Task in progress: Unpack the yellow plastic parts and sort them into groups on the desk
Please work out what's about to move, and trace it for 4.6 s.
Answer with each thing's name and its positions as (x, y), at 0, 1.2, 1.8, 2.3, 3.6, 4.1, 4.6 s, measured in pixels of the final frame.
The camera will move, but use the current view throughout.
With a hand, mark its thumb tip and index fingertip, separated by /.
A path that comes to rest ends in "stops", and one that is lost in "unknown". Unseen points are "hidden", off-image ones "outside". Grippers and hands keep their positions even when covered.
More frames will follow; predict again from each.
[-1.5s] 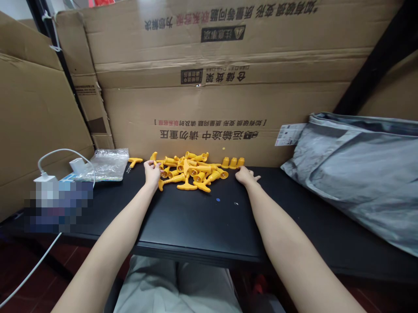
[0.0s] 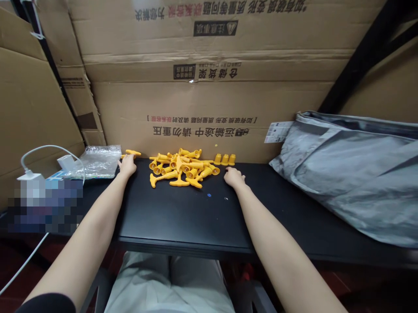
right hand: (228, 173)/(225, 169) (198, 171)/(195, 163) (195, 166)/(188, 160) (186, 171)/(182, 164) (185, 171)/(182, 164) (188, 170)/(183, 166) (185, 172)/(181, 166)

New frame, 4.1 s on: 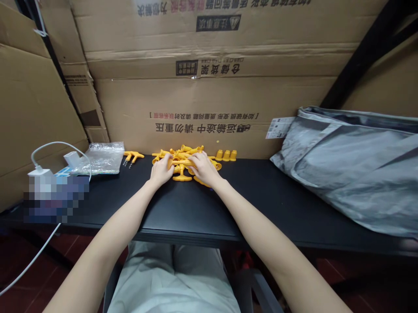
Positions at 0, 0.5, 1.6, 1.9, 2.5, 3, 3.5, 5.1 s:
yellow T-handle corkscrew: (175, 162) (175, 162) (166, 160) (165, 159) (164, 156) (152, 152) (139, 148) (141, 153)
yellow plastic cap: (189, 163) (188, 163) (209, 155) (232, 159) (227, 162) (220, 159) stops
left hand: (172, 166)/(173, 158) (171, 166)/(173, 158) (169, 161)/(166, 156) (169, 159)/(165, 156) (167, 158)/(166, 159) (164, 158)/(160, 150) (146, 157)/(144, 149) (144, 163)/(144, 156)
right hand: (190, 165)/(185, 161) (187, 167)/(184, 161) (205, 156)/(204, 152) (229, 157)/(231, 156) (227, 167)/(226, 167) (223, 167)/(218, 163) (224, 167)/(218, 163) (219, 161)/(218, 163)

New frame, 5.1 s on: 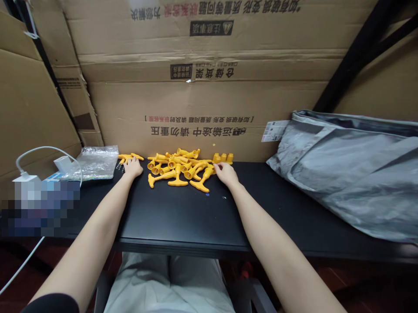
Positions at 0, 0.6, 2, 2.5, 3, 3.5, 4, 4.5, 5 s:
right hand: (215, 165)/(214, 167) (209, 170)/(212, 170) (185, 170)/(178, 163) (184, 169)/(179, 160) (189, 167)/(179, 161) (186, 167)/(181, 160) (187, 168)/(181, 161) (185, 168)/(180, 160) (192, 166)/(181, 161)

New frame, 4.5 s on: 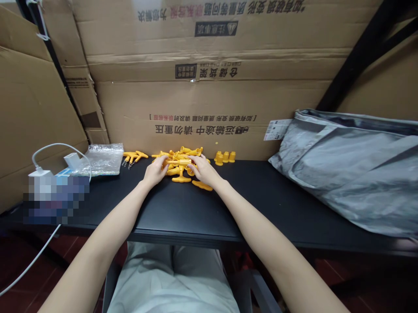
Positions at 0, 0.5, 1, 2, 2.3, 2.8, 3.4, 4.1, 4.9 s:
yellow T-handle corkscrew: (172, 162) (173, 162) (172, 162) (162, 162) (162, 162) (161, 162) (152, 154) (143, 155) (141, 150)
yellow plastic cap: (187, 162) (188, 161) (188, 162) (232, 164) (233, 163) (229, 162) stops
left hand: (167, 166)/(168, 158) (168, 166)/(170, 160) (167, 166)/(169, 160) (166, 164)/(165, 160) (166, 164)/(165, 161) (165, 164)/(165, 160) (155, 163)/(160, 157) (149, 162)/(149, 157) (144, 164)/(147, 151)
right hand: (189, 165)/(184, 157) (195, 163)/(185, 158) (189, 166)/(184, 156) (228, 166)/(232, 166) (230, 169)/(232, 170) (229, 167)/(228, 167) (227, 169)/(224, 167) stops

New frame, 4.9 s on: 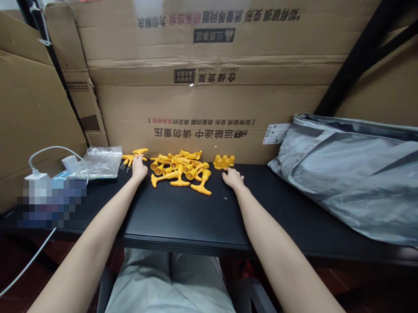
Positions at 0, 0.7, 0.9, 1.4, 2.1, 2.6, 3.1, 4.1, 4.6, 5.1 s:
yellow T-handle corkscrew: (201, 188) (201, 188) (201, 188) (210, 189) (183, 170) (175, 163) (167, 162) (171, 163) (175, 164) (174, 166)
yellow plastic cap: (206, 175) (206, 175) (206, 175) (206, 174) (191, 167) (186, 162) (183, 164) (187, 164) stops
left hand: (143, 167)/(146, 154) (140, 165)/(141, 160) (143, 159)/(143, 154) (155, 163)/(156, 158) (184, 174)/(185, 170) (172, 166)/(175, 160) (163, 164)/(165, 155) (165, 166)/(169, 157) (170, 167)/(174, 159) (172, 170)/(173, 163)
right hand: (224, 173)/(224, 170) (220, 167)/(220, 170) (205, 167)/(210, 171) (204, 170)/(205, 172) (186, 167)/(186, 162) (183, 168)/(187, 162) (184, 168)/(183, 161) (187, 168)/(186, 160) (186, 170)/(184, 167) (188, 167)/(186, 166)

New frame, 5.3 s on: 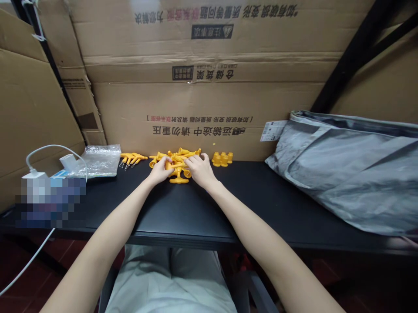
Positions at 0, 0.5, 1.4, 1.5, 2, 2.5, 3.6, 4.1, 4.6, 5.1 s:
yellow T-handle corkscrew: (173, 164) (174, 162) (174, 161) (174, 161) (172, 161) (169, 166) (161, 162) (156, 160) (151, 157) (142, 155)
yellow plastic cap: (185, 164) (184, 163) (186, 165) (185, 165) (185, 164) (191, 162) (233, 165) (231, 162) stops
left hand: (173, 170)/(171, 164) (169, 166)/(171, 157) (169, 165)/(172, 153) (170, 164)/(173, 152) (171, 165)/(171, 153) (173, 170)/(173, 166) (162, 166)/(164, 162) (160, 161)/(161, 158) (157, 157)/(157, 157) (147, 159)/(148, 151)
right hand: (188, 165)/(184, 164) (185, 166)/(182, 160) (186, 168)/(182, 164) (186, 168)/(182, 163) (187, 167)/(184, 164) (192, 163)/(186, 163) (234, 169)/(236, 166) (228, 170)/(228, 165) stops

